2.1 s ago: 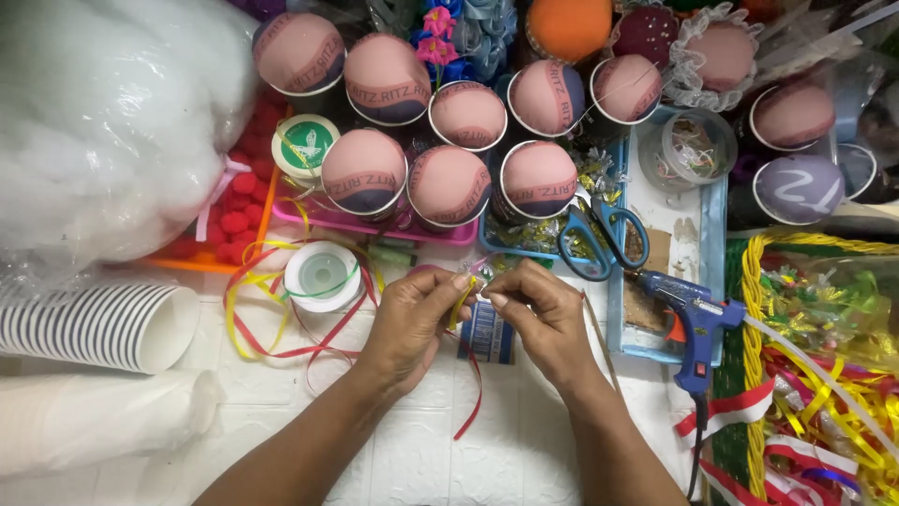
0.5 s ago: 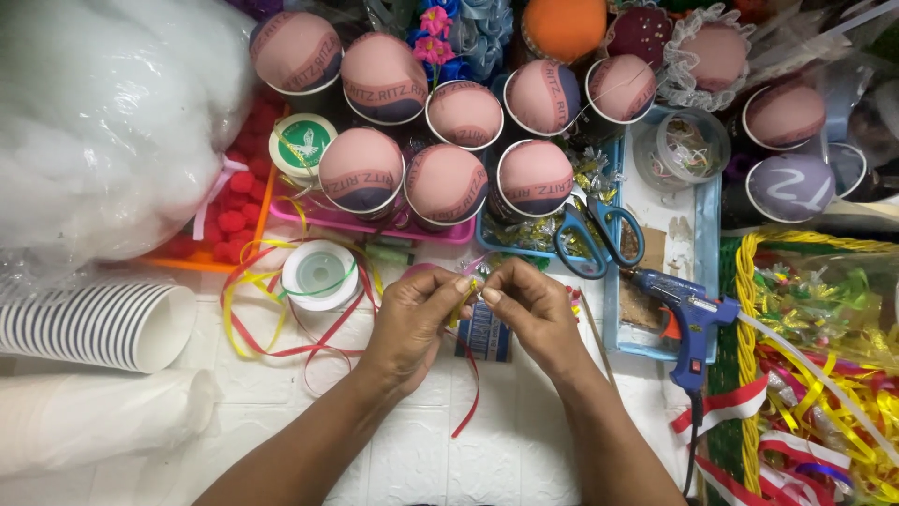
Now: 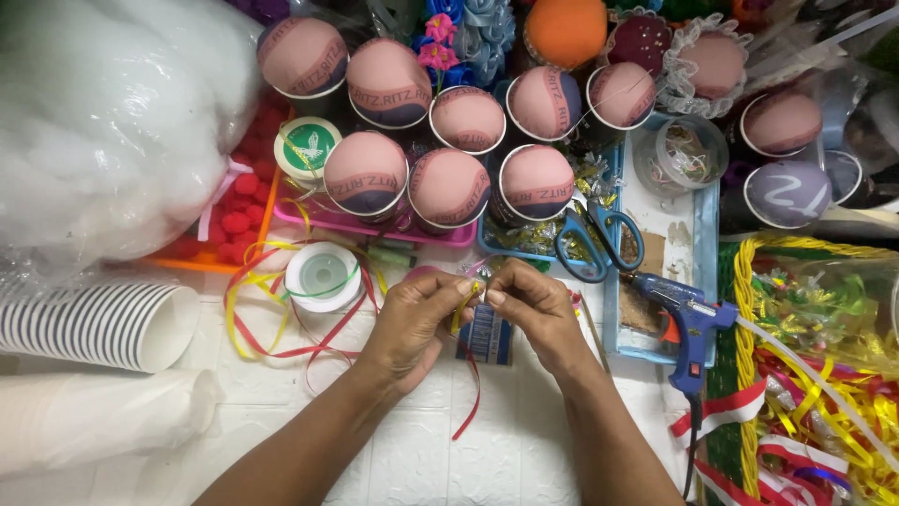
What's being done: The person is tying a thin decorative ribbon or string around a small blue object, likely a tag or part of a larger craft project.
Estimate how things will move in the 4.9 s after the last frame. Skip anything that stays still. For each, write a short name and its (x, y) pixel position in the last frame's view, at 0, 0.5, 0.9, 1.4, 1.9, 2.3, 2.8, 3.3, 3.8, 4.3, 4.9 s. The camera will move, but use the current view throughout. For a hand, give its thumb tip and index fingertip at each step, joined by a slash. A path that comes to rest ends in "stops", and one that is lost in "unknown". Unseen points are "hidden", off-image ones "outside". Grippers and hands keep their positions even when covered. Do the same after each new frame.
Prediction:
thin yellow ribbon: (466, 298) (471, 296) (464, 292) (471, 295) (475, 289) (474, 286) (476, 289) (481, 294) (460, 270) (470, 280) (485, 292)
sewing needle with thread: (482, 292) (480, 293) (480, 294) (481, 298) (488, 289) (487, 273) (489, 282) (492, 292) (660, 281) (570, 257) (497, 277)
left hand: (470, 284)/(473, 287) (469, 285)/(472, 289) (463, 281)/(467, 286) (467, 288)/(473, 292) (469, 285)/(472, 290) (472, 287)/(474, 290) (482, 296)/(487, 299) (479, 293)/(479, 299) (453, 270)/(451, 289) (461, 278)/(469, 291) (477, 288)/(480, 294)
right hand: (492, 289)/(488, 301) (491, 294)/(486, 306) (489, 293)/(486, 306) (490, 294)/(488, 312) (495, 291)/(496, 278) (506, 279)/(495, 259) (492, 292)/(479, 305) (523, 301)/(505, 308) (695, 281)/(679, 282) (576, 267)/(582, 246) (494, 293)/(482, 290)

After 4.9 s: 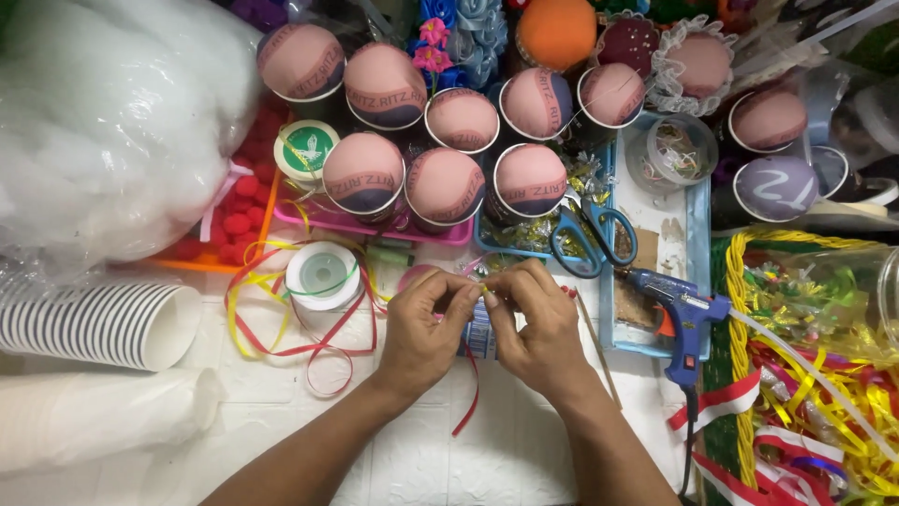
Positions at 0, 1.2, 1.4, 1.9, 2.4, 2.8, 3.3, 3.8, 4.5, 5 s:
thin yellow ribbon: (482, 288) (486, 289) (481, 283) (481, 284) (484, 289) (484, 288) (480, 284) (484, 287) (471, 307) (484, 289)
right hand: (490, 288)/(478, 286) (500, 281)/(492, 290) (496, 284)/(485, 293) (505, 275)/(488, 276) (494, 287)/(488, 294) stops

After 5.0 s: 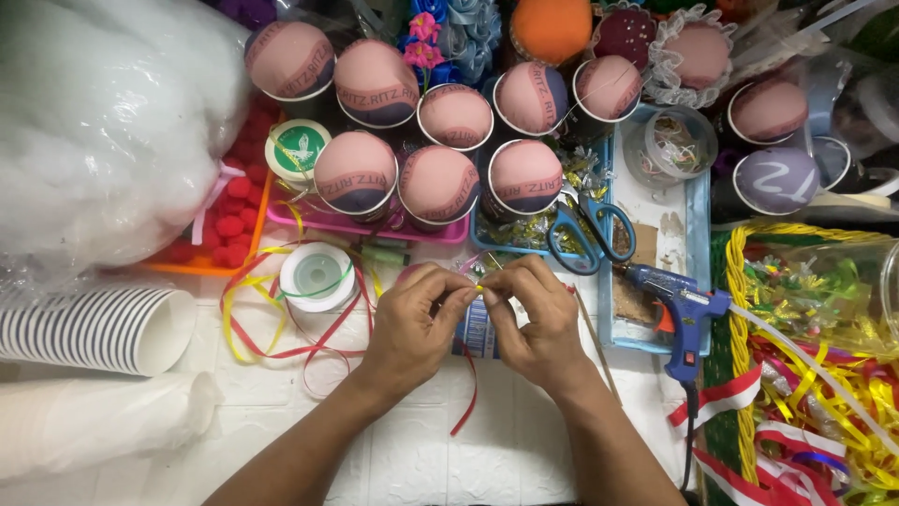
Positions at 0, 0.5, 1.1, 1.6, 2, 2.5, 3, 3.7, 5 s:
thin yellow ribbon: (479, 288) (481, 295) (480, 288) (469, 283) (455, 294) (453, 295) (461, 302) stops
sewing needle with thread: (494, 261) (490, 265) (495, 258) (490, 263) (486, 267) (497, 281) (478, 299) stops
left hand: (472, 285)/(479, 287) (474, 291)/(476, 303) (475, 292)/(481, 296) (466, 282)/(474, 284) (456, 275)/(467, 279) (457, 274)/(467, 277) (460, 285)/(471, 289) stops
right hand: (491, 288)/(481, 286) (489, 295)/(483, 299) (490, 285)/(486, 295) (483, 288)/(472, 296) (514, 279)/(492, 266) (513, 288)/(504, 268) (485, 303)/(481, 301) (495, 295)/(489, 301) (499, 299)/(493, 304)

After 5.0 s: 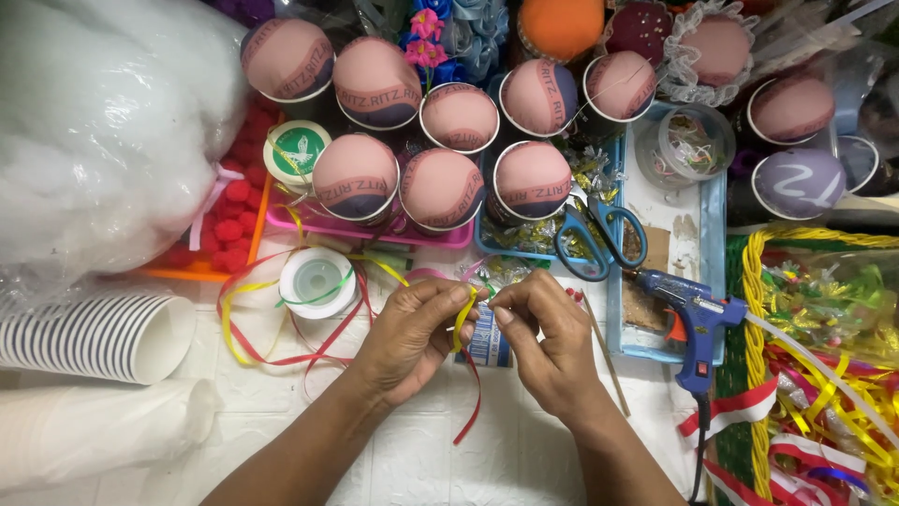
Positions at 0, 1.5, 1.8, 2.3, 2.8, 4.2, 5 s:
thin yellow ribbon: (464, 309) (462, 309) (467, 310) (461, 306) (472, 312) (455, 276) (479, 289)
sewing needle with thread: (486, 304) (478, 298) (481, 302) (477, 296) (487, 291) (674, 279) (491, 285)
left hand: (467, 291)/(479, 299) (464, 292)/(470, 299) (468, 298)/(475, 303) (462, 289)/(468, 296) (478, 295)/(484, 300) (449, 273)/(451, 298) (475, 293)/(483, 299)
right hand: (502, 309)/(497, 314) (486, 301)/(482, 316) (487, 304)/(485, 324) (485, 306)/(485, 297) (493, 303)/(499, 269) (700, 284)/(692, 284) (514, 297)/(490, 282)

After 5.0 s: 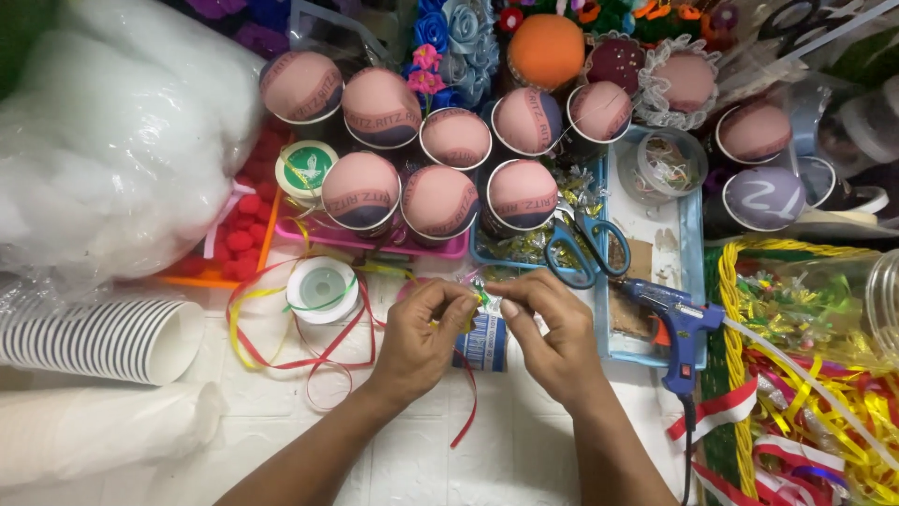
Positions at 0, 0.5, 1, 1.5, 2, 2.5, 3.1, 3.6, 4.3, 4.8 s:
right hand: (507, 299)/(484, 285) (492, 303)/(482, 305) (493, 300)/(484, 311) (489, 299)/(476, 305) (504, 292)/(485, 287) (493, 299)/(484, 301) (489, 296)/(477, 308) (499, 293)/(481, 288) (493, 296)/(476, 287) (481, 304)/(476, 300)

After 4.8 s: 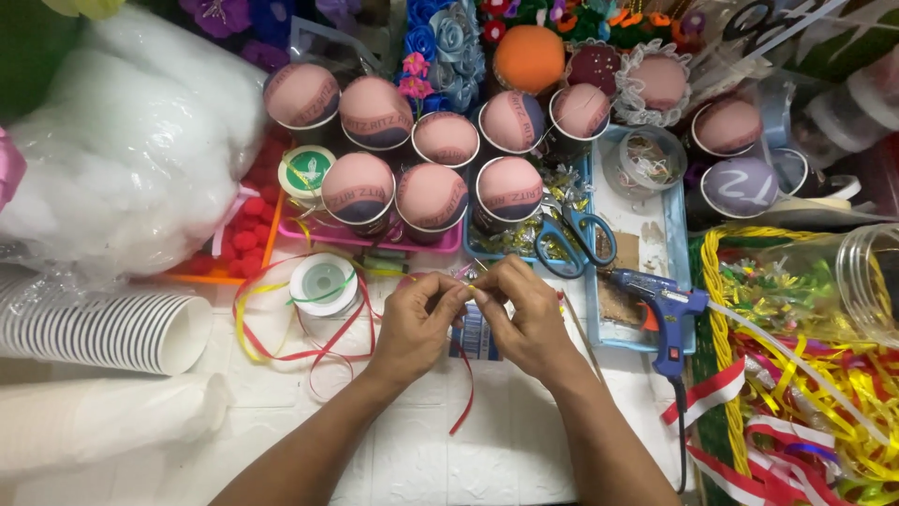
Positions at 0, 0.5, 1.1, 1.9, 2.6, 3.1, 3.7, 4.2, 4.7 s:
thin yellow ribbon: (471, 288) (477, 285) (462, 277) (473, 286) (465, 282) (466, 283) (453, 298) stops
sewing needle with thread: (482, 264) (488, 257) (488, 258) (488, 260) (480, 267) (473, 272) (489, 290) (470, 298) (479, 293)
left hand: (464, 286)/(469, 298) (472, 290)/(477, 296) (457, 279)/(467, 286) (463, 284)/(466, 292) (464, 286)/(473, 285) (460, 282)/(467, 280) (452, 277)/(460, 280) (450, 284)/(456, 291) (450, 284)/(458, 288)
right hand: (474, 289)/(470, 286) (486, 282)/(483, 287) (472, 284)/(462, 286) (485, 285)/(478, 289) (482, 288)/(471, 294) (488, 280)/(472, 270) (507, 282)/(496, 239) (480, 302)/(471, 270) (488, 291)/(485, 296)

